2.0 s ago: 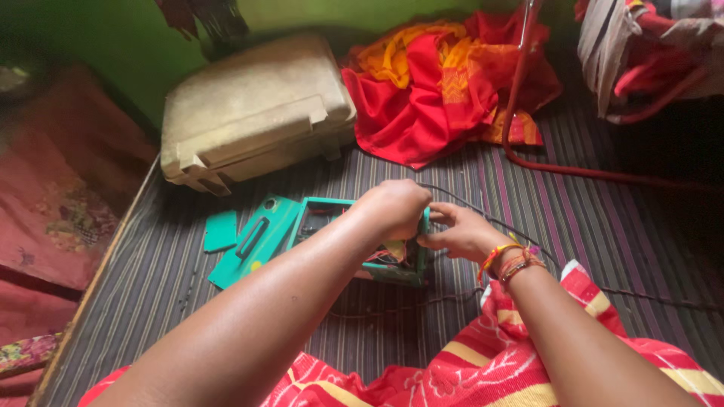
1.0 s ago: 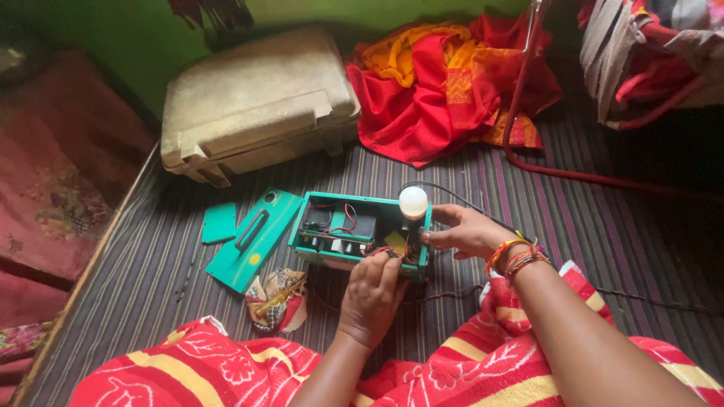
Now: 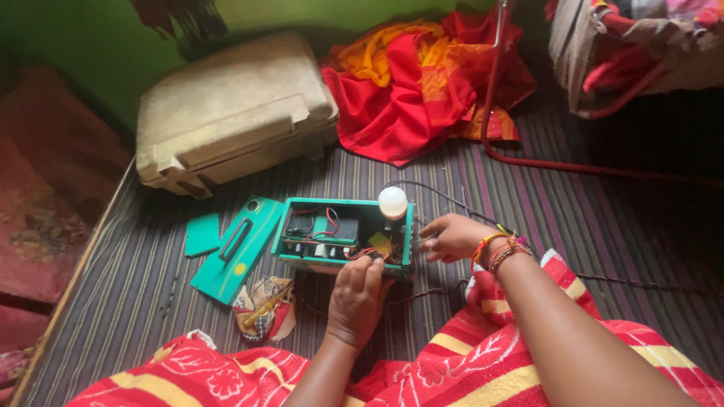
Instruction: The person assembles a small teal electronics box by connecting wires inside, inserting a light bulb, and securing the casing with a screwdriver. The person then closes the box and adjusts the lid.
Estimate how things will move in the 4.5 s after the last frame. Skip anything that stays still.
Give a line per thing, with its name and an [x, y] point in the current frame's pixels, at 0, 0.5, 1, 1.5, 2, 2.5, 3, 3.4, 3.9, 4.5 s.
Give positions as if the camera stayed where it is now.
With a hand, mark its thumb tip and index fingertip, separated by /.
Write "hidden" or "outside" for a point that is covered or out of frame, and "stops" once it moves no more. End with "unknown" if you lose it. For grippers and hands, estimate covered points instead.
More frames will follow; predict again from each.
right hand: [424, 246]/[417, 237] [426, 258]/[414, 243] [425, 238]/[420, 246] [419, 248]/[418, 253] [421, 250]/[413, 262] [419, 249]/[414, 260] [418, 217]/[410, 237] [415, 213]/[412, 231] [403, 244]/[425, 224] [403, 243]/[415, 242]

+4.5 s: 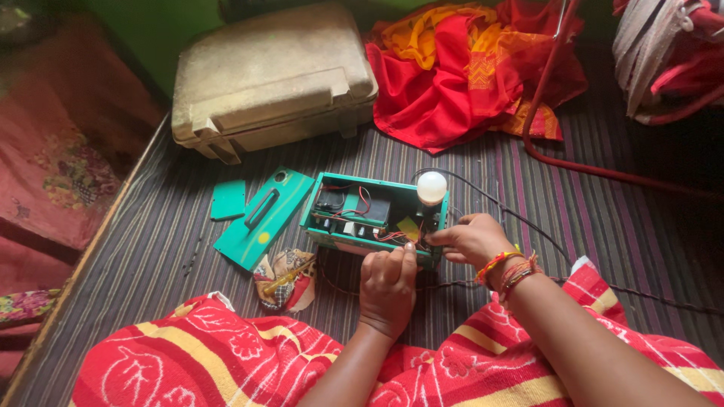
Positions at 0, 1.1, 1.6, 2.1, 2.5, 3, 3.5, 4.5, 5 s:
white light bulb: [431, 188] [431, 188] [431, 188] [431, 188] [438, 176] [442, 178] [441, 174] hidden hidden
left hand: [413, 268]/[410, 245] [416, 266]/[410, 245] [422, 262]/[417, 241] [426, 202]/[415, 155] [442, 192]/[443, 167] [443, 192]/[442, 169] [442, 189]/[438, 167] [442, 194]/[442, 172] [444, 187]/[433, 170]
right hand: [432, 236]/[443, 237] [436, 225]/[448, 230] [436, 219]/[454, 199] [434, 215]/[441, 197] [432, 215]/[440, 199] [434, 213]/[437, 195] stops

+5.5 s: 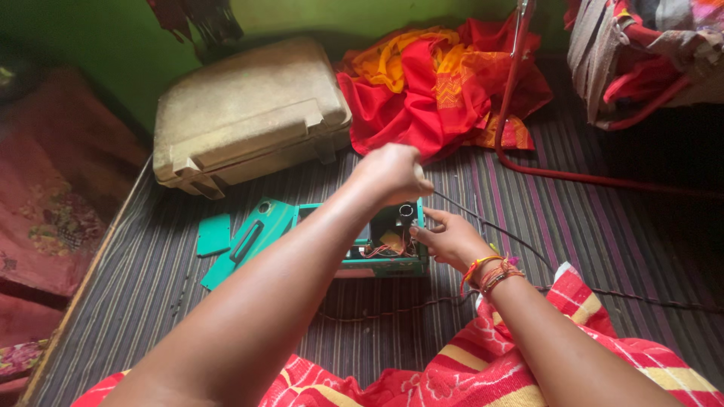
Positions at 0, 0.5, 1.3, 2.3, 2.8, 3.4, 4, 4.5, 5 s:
white light bulb: hidden [350, 283] hidden [276, 320] stops
yellow screwdriver: hidden hidden hidden [236, 279] [358, 197] [375, 163] stops
left hand: [426, 188]/[412, 172] [348, 297]/[343, 277] [306, 330]/[299, 313] [252, 298]/[231, 304] [370, 224]/[371, 212] [384, 181]/[383, 182] [390, 180]/[386, 182] stops

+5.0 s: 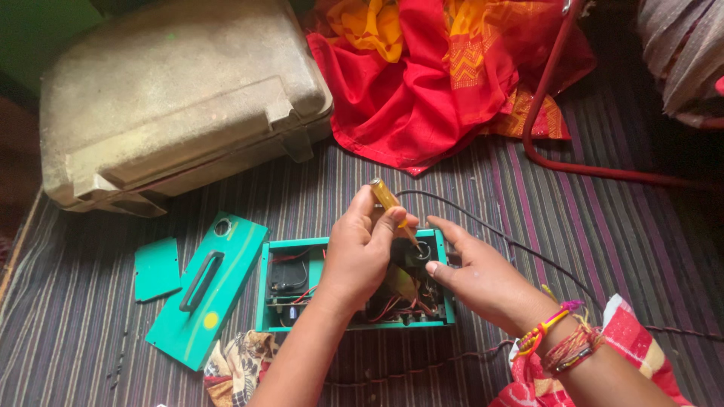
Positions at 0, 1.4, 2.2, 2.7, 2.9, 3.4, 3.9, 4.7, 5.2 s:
teal electronics box: [356, 282] [356, 280] [368, 262] [361, 275] [361, 275] [353, 277] [366, 265] stops
yellow screwdriver: [394, 209] [397, 215] outside outside outside outside stops
left hand: [401, 206]/[401, 207] [392, 226]/[393, 210] [275, 396]/[272, 380] [227, 372]/[223, 367] [230, 338]/[221, 344] [285, 305]/[275, 296] [276, 298]/[278, 294] [282, 299]/[271, 277] [284, 298]/[257, 275]
right hand: [425, 267]/[426, 220] [426, 266]/[425, 219] [437, 237]/[431, 233] [443, 247]/[453, 210] [387, 299]/[392, 262] [400, 266]/[410, 230] [439, 244]/[433, 241] [427, 258]/[424, 247] [422, 259]/[421, 247]

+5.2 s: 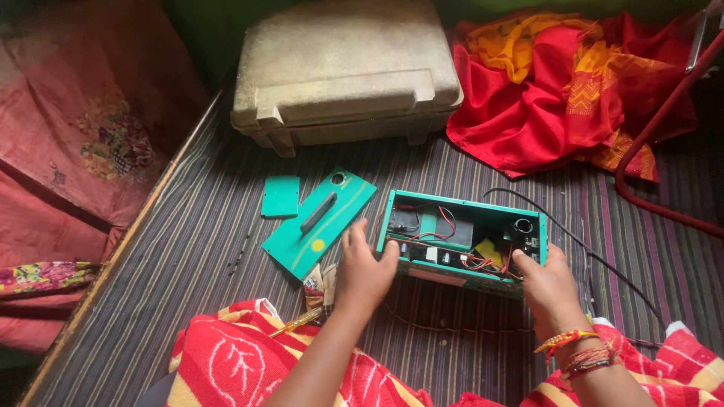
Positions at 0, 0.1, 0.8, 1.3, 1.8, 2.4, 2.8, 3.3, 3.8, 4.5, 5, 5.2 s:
teal electronics box: [462, 242] [462, 241] [462, 242] [461, 242] [465, 230] [493, 248] [455, 243] [448, 247] [475, 245] [495, 224] stops
left hand: [392, 243]/[369, 220] [402, 241]/[376, 209] [414, 251]/[402, 227] [385, 242]/[379, 250] [394, 231]/[384, 242] [419, 256]/[407, 271] [400, 247]/[382, 261] [450, 272]/[417, 260] [485, 315]/[460, 255] [462, 247]/[442, 207] [461, 251]/[456, 228] [465, 263]/[464, 237]
right hand: [515, 249]/[513, 240] [518, 251]/[518, 241] [514, 253]/[514, 243] [536, 246]/[526, 244] [545, 243]/[527, 235] [567, 240]/[564, 227] [534, 243]/[518, 231] [530, 231]/[533, 216] [467, 250]/[454, 211] [544, 203]/[521, 177] [556, 198]/[550, 164] [550, 196]/[557, 161]

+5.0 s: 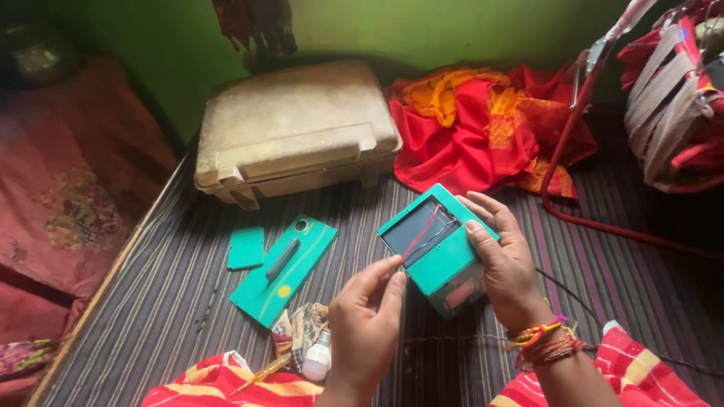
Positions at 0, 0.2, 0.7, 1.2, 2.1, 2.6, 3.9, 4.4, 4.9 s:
small teal cover plate: [246, 248] [246, 248] [246, 248] [246, 248] [246, 248] [252, 247] [328, 269] [345, 263] [348, 263]
left hand: [402, 279]/[397, 258] [406, 289]/[403, 266] [398, 288]/[396, 273] [400, 291]/[398, 270] [270, 250]/[262, 246] [269, 256]/[229, 251] [321, 284]/[295, 254] [346, 295]/[311, 248] [365, 309]/[321, 254]
right hand: [474, 225]/[469, 196] [469, 223]/[472, 194] [475, 238]/[442, 220] [478, 222]/[481, 182] [453, 225]/[490, 189] [457, 221]/[490, 189] [456, 228]/[487, 194] stops

